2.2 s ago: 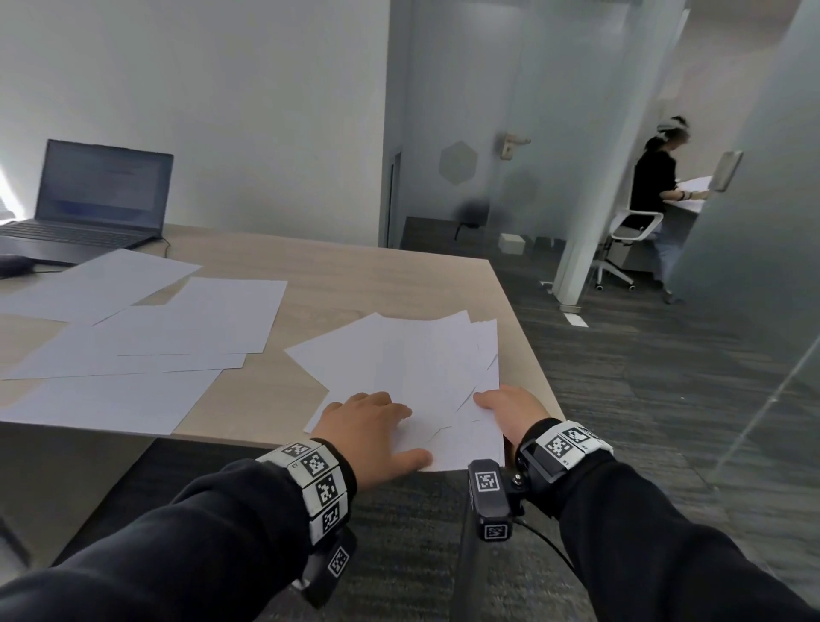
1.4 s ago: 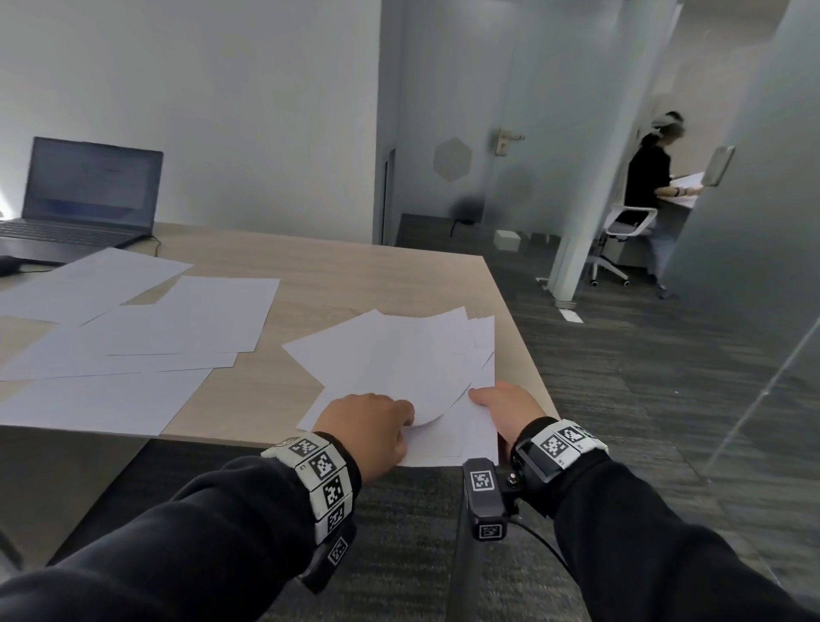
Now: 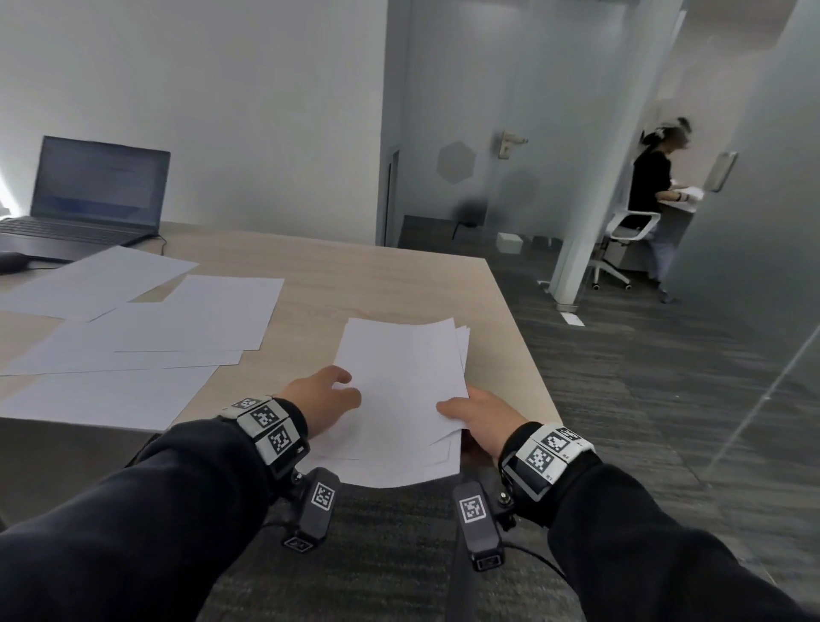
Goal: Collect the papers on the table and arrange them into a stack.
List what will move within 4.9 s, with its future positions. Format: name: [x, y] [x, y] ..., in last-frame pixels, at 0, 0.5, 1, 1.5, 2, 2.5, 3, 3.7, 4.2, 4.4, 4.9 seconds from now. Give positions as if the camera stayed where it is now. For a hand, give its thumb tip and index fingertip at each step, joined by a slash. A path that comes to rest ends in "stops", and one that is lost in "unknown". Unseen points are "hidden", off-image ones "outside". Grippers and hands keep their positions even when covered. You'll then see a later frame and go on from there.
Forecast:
stack of white papers: [397, 398] [390, 316] [403, 296] [401, 308] [345, 334] [391, 322] [342, 369] [348, 379] [351, 373] stops
bunch of overlapping white sheets: [154, 346] [154, 346] [154, 346] [154, 346] [133, 342] [148, 352] [227, 345] [270, 341] [283, 315] [272, 317] [261, 309]
left hand: [355, 396]/[350, 378] [329, 349]/[334, 343] [339, 336]/[342, 309] [325, 347]/[343, 332] [195, 412]/[167, 376] [153, 407]/[179, 393] [240, 396]/[259, 383] [308, 373]/[314, 383] [335, 388]/[301, 316] [333, 380]/[300, 313] [347, 371]/[299, 290]
right hand: [441, 408]/[432, 400] [445, 377]/[436, 356] [434, 359]/[432, 347] [427, 362]/[428, 360] [361, 373]/[356, 372] [392, 358]/[396, 359] [366, 382]/[373, 383] [350, 394]/[354, 386] [350, 391]/[353, 372] [348, 391]/[347, 370] [343, 394]/[341, 372]

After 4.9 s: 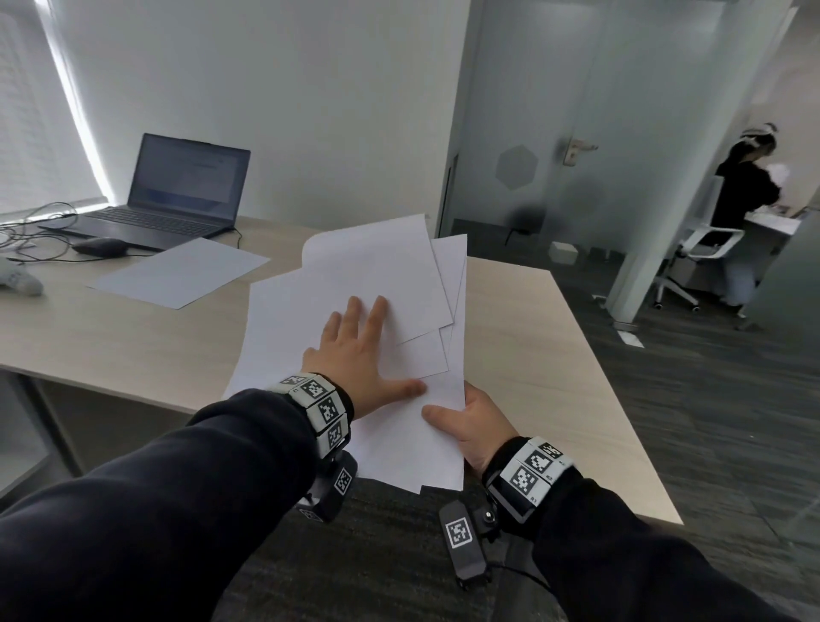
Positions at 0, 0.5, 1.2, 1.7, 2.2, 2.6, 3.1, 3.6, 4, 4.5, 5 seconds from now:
stack of white papers: [425, 382] [430, 386] [426, 378] [449, 357] [452, 348] [439, 372] [455, 399] [430, 387] [423, 377] [369, 363] [296, 322]
bunch of overlapping white sheets: [346, 314] [358, 308] [360, 319] [384, 327] [389, 327] [386, 329] [404, 372] [400, 381] hidden hidden hidden
left hand: [426, 385]/[381, 297] [416, 374]/[415, 320] [396, 351]/[399, 368] [410, 343]/[402, 364] [438, 337]/[422, 356] [423, 338]/[414, 354] [365, 402]/[374, 390] [383, 443]/[383, 434] [434, 422]/[424, 431] [289, 375]/[292, 362] [160, 334]/[161, 341]
right hand: [421, 408]/[419, 385] [423, 409]/[417, 391] [431, 402]/[426, 387] [439, 402]/[426, 389] [413, 393]/[419, 377] [439, 401]/[428, 387] [477, 398]/[478, 410] [480, 387]/[472, 405] [458, 368]/[452, 394] [397, 383]/[399, 377] [313, 336]/[318, 330]

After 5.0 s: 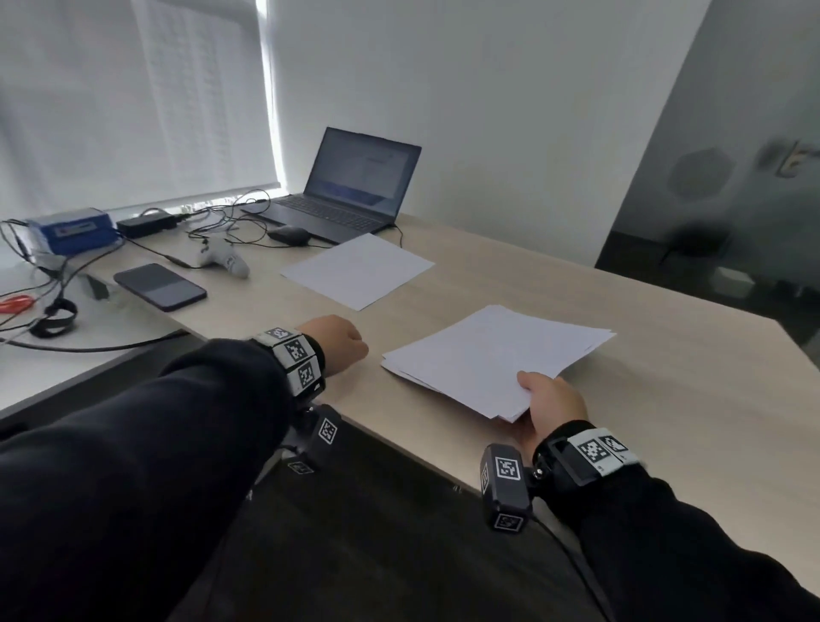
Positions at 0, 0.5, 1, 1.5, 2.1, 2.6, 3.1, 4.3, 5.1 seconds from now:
stack of white papers: [493, 355] [490, 346] [510, 357] [622, 432] [753, 529] [808, 547] [819, 448] outside [703, 458]
single white sheet of paper: [360, 269] [361, 265] [387, 307] [413, 380] [597, 419] hidden hidden hidden hidden
left hand: [359, 346]/[353, 350] [371, 308]/[368, 310] [373, 366]/[355, 351] [450, 518]/[447, 442] [645, 477]/[645, 469] outside/[757, 541] [718, 452]/[689, 428] [738, 415]/[771, 403] [607, 527]/[586, 495]
right hand: [514, 378]/[516, 369] [518, 369]/[517, 354] [536, 383]/[534, 372] [655, 470]/[647, 456] [801, 574]/[784, 558] outside/[796, 557] outside outside [747, 535]/[757, 554]

